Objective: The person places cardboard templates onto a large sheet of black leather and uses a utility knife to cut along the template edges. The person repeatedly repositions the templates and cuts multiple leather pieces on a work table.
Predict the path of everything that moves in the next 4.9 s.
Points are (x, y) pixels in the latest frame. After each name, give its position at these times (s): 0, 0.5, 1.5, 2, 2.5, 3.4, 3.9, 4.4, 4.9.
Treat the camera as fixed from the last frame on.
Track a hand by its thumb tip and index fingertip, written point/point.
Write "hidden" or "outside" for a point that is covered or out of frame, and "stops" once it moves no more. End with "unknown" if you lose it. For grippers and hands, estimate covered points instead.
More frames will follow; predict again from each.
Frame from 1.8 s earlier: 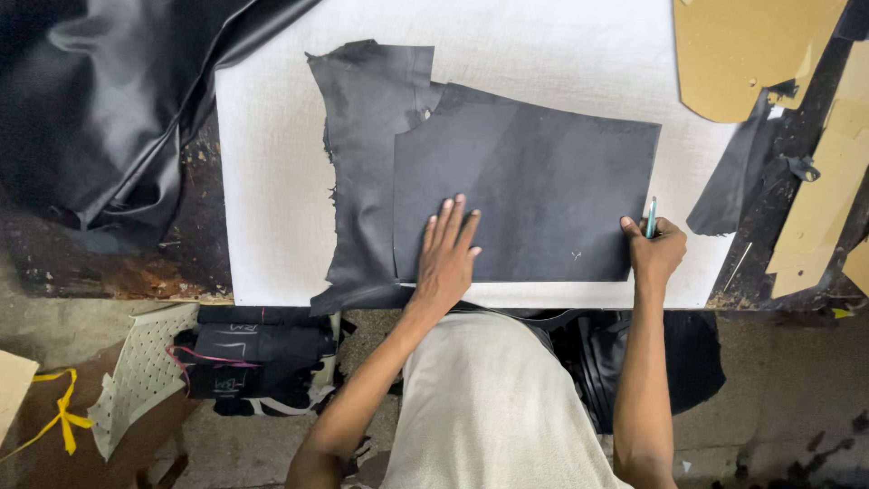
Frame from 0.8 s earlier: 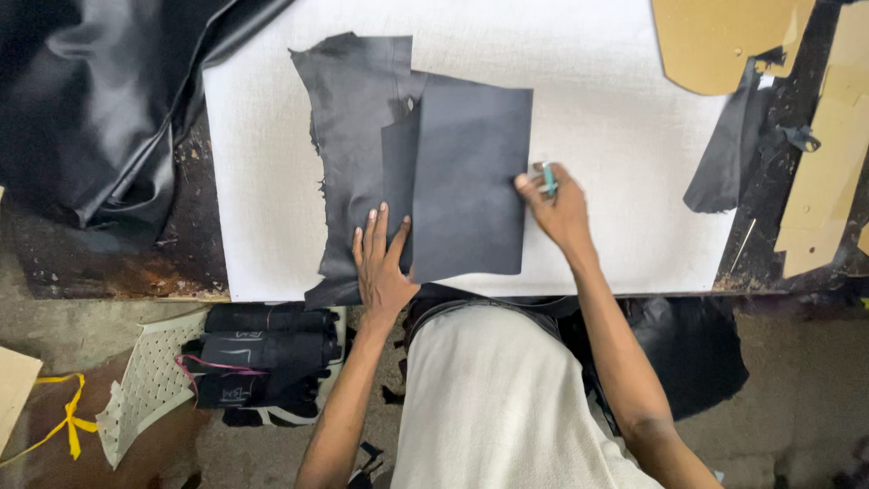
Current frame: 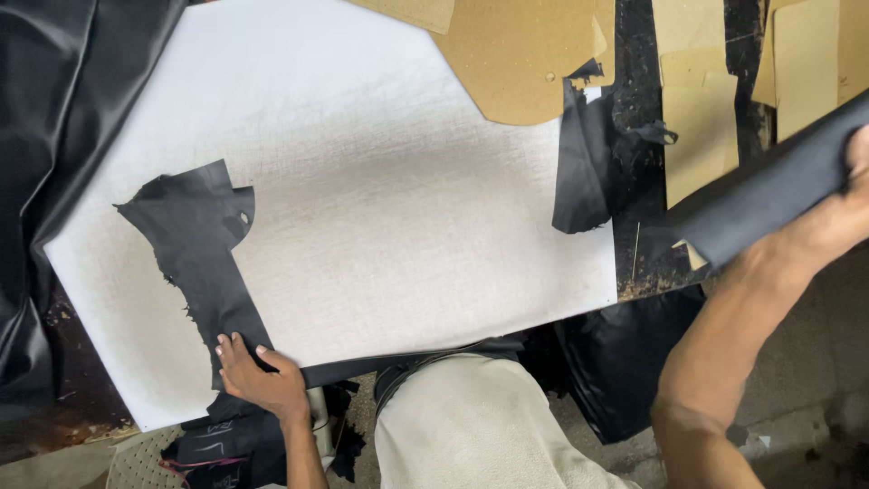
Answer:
ragged black leather hide: (210, 278) (179, 322) (165, 317) (183, 328) (222, 302) (204, 316) stops
cardboard template marked F/2 M: (699, 136) (699, 136) (699, 136) (699, 136) (699, 136) (699, 136) (699, 136) (670, 192) (696, 195)
left hand: (262, 347)/(236, 335) (169, 425)/(149, 434) (57, 416)/(55, 421) (265, 252)/(244, 235) (379, 300)/(349, 256) (382, 289)/(348, 262) (394, 288)/(362, 262) (392, 286)/(364, 259) (380, 292)/(359, 265)
right hand: (830, 140)/(820, 112) (362, 121)/(355, 114) (231, 231)/(249, 225) (472, 289)/(489, 283) (477, 275)/(483, 303) (631, 272)/(660, 268) (629, 228)/(691, 214) (635, 227)/(695, 219) (703, 236)/(698, 235)

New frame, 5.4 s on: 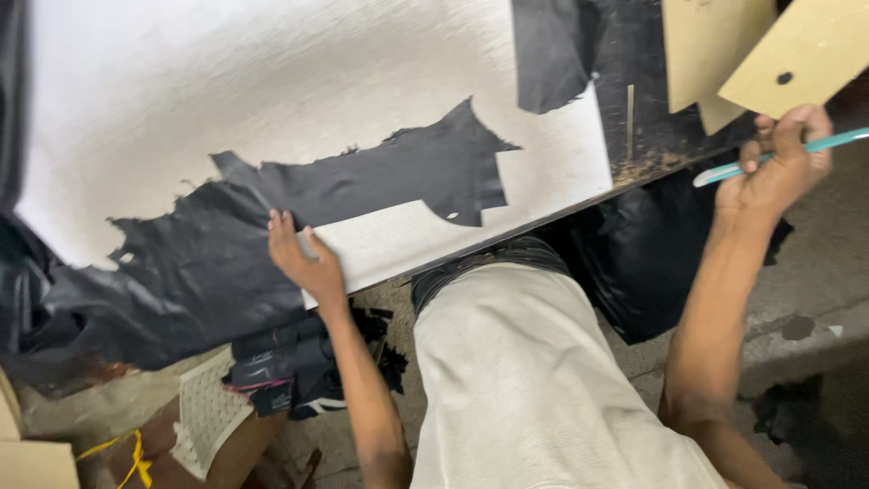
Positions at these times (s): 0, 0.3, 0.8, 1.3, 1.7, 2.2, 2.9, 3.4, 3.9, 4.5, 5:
cardboard template marked F/2 M: (808, 52) (654, 70) (377, 170) (376, 171) (420, 163) outside outside stops
large rounded cardboard template: outside outside outside outside outside outside outside outside outside (113, 10) (113, 10)
left hand: (306, 232)/(285, 215) (301, 235)/(268, 221) (322, 232)/(299, 212) (328, 230)/(321, 213) (337, 230)/(327, 209) (340, 227)/(332, 209) (344, 219)/(339, 207) outside (215, 91)/(223, 86) (330, 217)/(298, 197) (327, 212)/(297, 191)
right hand: (802, 102)/(791, 106) (654, 128)/(648, 134) (439, 196)/(432, 180) (430, 188)/(447, 178) (490, 166)/(491, 154) (637, 70)/(611, 74) outside outside outside unknown

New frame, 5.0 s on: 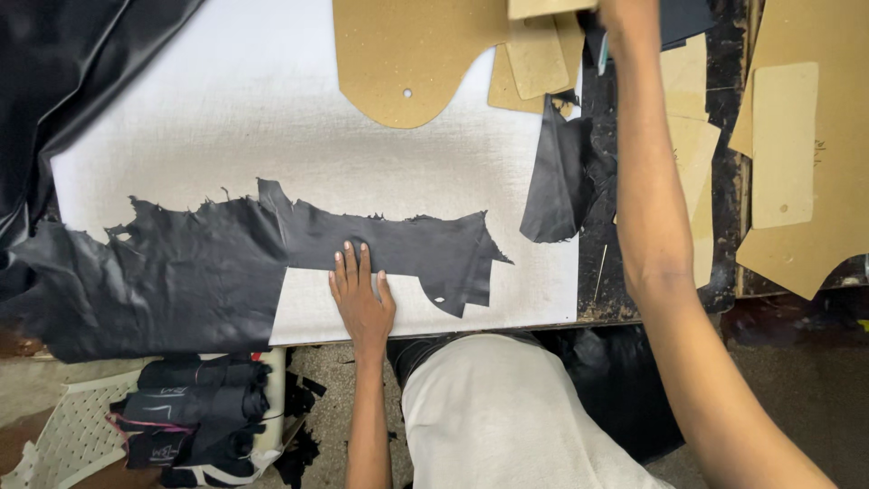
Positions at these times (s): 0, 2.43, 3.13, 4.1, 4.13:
narrow rectangular cardboard template: hidden hidden (390, 212) (403, 226) (406, 224)
left hand: (381, 272)/(364, 245) (324, 293)/(319, 272) (316, 230)/(311, 194) (348, 250)/(346, 226) (349, 251)/(348, 228)

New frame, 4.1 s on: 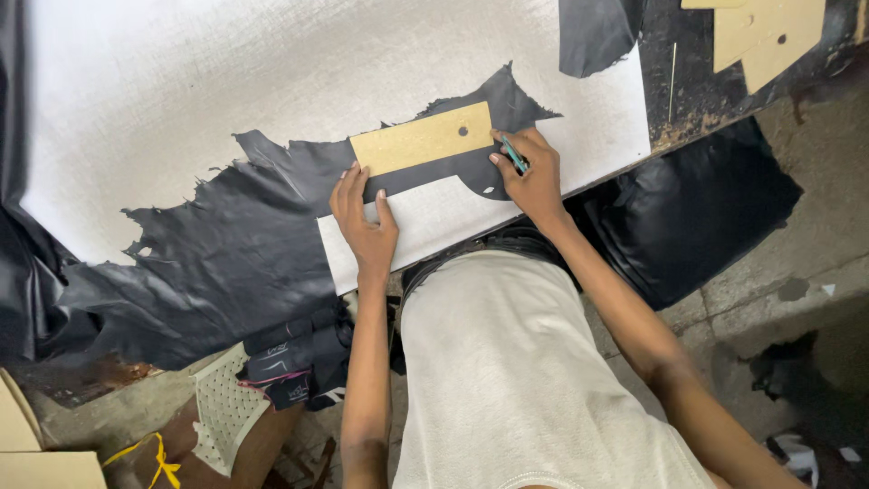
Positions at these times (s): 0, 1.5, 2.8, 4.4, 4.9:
left hand: (376, 195)/(363, 173) (460, 198)/(427, 157) (474, 196)/(473, 129) (366, 154)/(389, 129) (355, 183)/(353, 156)
right hand: (493, 159)/(495, 133) (426, 144)/(391, 125) (502, 128)/(502, 109) (389, 198)/(387, 185) (469, 142)/(481, 138)

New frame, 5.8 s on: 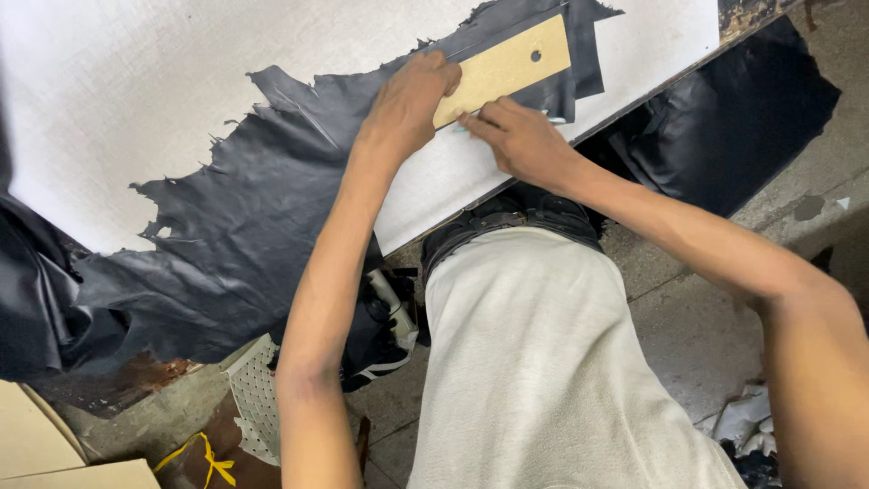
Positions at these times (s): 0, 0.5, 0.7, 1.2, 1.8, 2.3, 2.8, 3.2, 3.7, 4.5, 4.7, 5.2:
ragged black leather hide: (258, 204) (258, 204) (258, 204) (258, 204) (258, 204) (258, 204) (258, 204) (258, 204) (258, 204) (262, 271) (256, 270) (261, 237)
narrow rectangular cardboard template: (500, 71) (548, 38) (621, 5) outside hidden hidden hidden hidden hidden hidden hidden hidden
tapered black leather scrap with holes: hidden hidden hidden outside outside outside (623, 5) outside (744, 5) stops
rectangular black leather strip: hidden hidden hidden (480, 86) outside hidden hidden hidden hidden hidden hidden hidden
left hand: (436, 110)/(449, 83) (437, 112)/(487, 51) (442, 104)/(492, 49) (556, 97)/(551, 73) outside outside (638, 56)/(622, 50) (521, 156)/(520, 135) (411, 150)/(386, 114) (298, 146)/(289, 161) (296, 138)/(289, 153) (294, 119)/(281, 115)
right hand: (493, 130)/(466, 109) (492, 130)/(468, 124) (598, 95)/(564, 71) (683, 41)/(679, 31) outside outside outside outside (450, 97)/(433, 78) (360, 162)/(338, 144) (435, 216)/(416, 200) (572, 197)/(559, 189)

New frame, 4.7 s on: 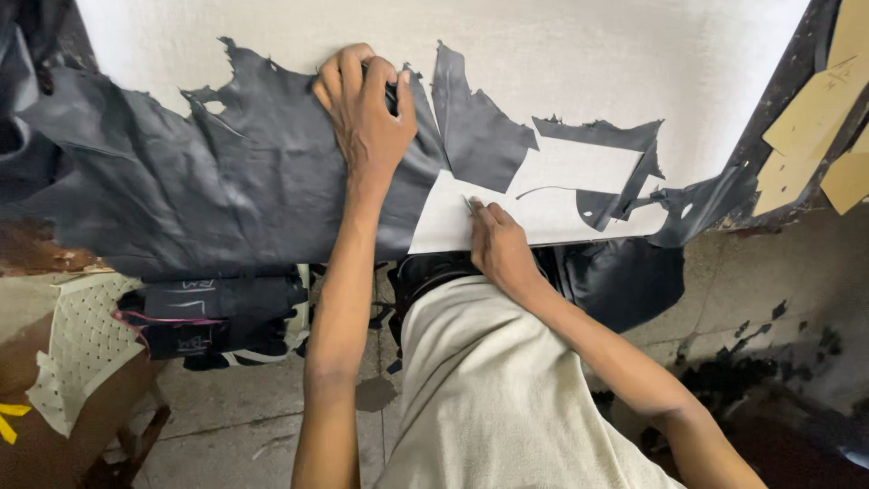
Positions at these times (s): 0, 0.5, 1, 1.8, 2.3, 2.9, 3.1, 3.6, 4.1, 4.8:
ragged black leather hide: (265, 170) (301, 140) (273, 112) stops
tapered black leather scrap with holes: (706, 204) (706, 204) (685, 173) (669, 196) (632, 223) (572, 144) (559, 137) (569, 131) (608, 142) (590, 149)
thin hook-shaped leather offcut: (625, 147) (625, 147) (559, 135) hidden hidden hidden hidden hidden hidden hidden
left hand: (409, 77)/(394, 85) (416, 60)/(407, 48) (614, 124)/(614, 117) unknown
right hand: (473, 220)/(467, 197) (573, 266)/(564, 254) (694, 190)/(696, 208) (633, 253)/(627, 228) (663, 249)/(656, 208) (635, 92)/(663, 95) (630, 86)/(643, 94) (644, 82)/(650, 90) (809, 52)/(796, 49) (797, 40)/(838, 13)

